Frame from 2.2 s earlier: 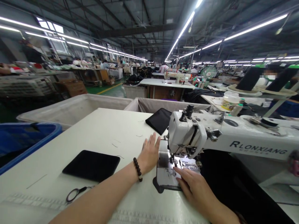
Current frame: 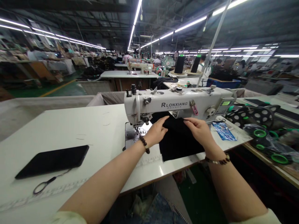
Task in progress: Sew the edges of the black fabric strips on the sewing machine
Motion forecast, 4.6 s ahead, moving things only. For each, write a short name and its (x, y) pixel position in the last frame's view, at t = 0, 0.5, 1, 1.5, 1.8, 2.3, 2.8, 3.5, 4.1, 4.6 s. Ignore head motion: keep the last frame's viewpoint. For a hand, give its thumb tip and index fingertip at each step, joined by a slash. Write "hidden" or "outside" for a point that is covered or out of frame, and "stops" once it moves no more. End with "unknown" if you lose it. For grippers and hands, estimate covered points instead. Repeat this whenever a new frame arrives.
black fabric piece: (178, 138) (179, 183) (169, 192) (138, 182) (136, 186) (137, 188) (106, 216) (127, 175) stops
left hand: (167, 130)/(170, 117) (149, 184)/(163, 188) outside (114, 178)/(119, 180) (111, 175)/(114, 181) (115, 168)/(115, 177) (81, 202)/(93, 202) (134, 137)/(136, 139) (134, 136)/(135, 138) (134, 135)/(136, 136)

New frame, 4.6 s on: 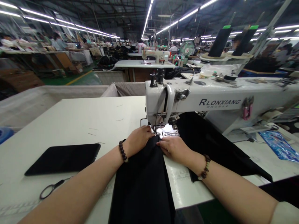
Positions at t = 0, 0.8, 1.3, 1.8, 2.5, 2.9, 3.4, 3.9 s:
black fabric piece: (142, 180) (144, 178) (143, 189) (142, 188) (143, 194) (142, 187) (141, 153) (140, 134)
left hand: (152, 136)/(154, 136) outside/(159, 217) outside outside outside outside (162, 198)/(162, 201) (158, 163)/(156, 166)
right hand: (161, 145)/(160, 148) outside outside outside outside outside (168, 193)/(174, 204) (162, 160)/(164, 165)

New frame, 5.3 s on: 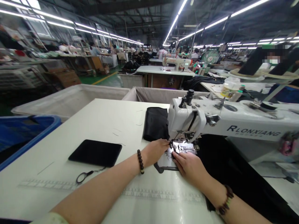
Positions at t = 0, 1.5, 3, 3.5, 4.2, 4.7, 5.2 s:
black fabric piece: (234, 177) (231, 172) hidden outside outside outside hidden
left hand: (165, 150)/(169, 147) (170, 217)/(184, 215) unknown
right hand: (176, 160)/(172, 154) (235, 213)/(226, 212) unknown

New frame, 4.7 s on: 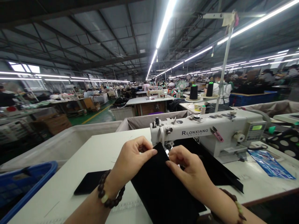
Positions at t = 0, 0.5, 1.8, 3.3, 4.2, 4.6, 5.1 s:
black fabric piece: (161, 187) (147, 195) (156, 202) (154, 190) (154, 190) (154, 190) (151, 176)
right hand: (169, 163)/(171, 165) (167, 188)/(157, 189) (164, 168)/(163, 170) outside outside outside (173, 207)/(179, 221)

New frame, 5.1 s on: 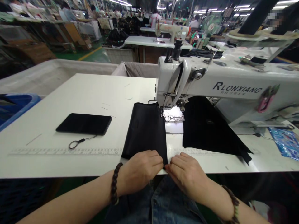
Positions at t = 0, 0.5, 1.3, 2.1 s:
black fabric piece: (146, 131) (146, 115) (146, 100) (146, 96)
left hand: (161, 167)/(161, 171) (159, 142)/(159, 143) (156, 122)/(159, 121) (156, 119)/(159, 117)
right hand: (168, 166)/(171, 176) (165, 141)/(166, 146) (165, 127)/(162, 123) (164, 127)/(161, 124)

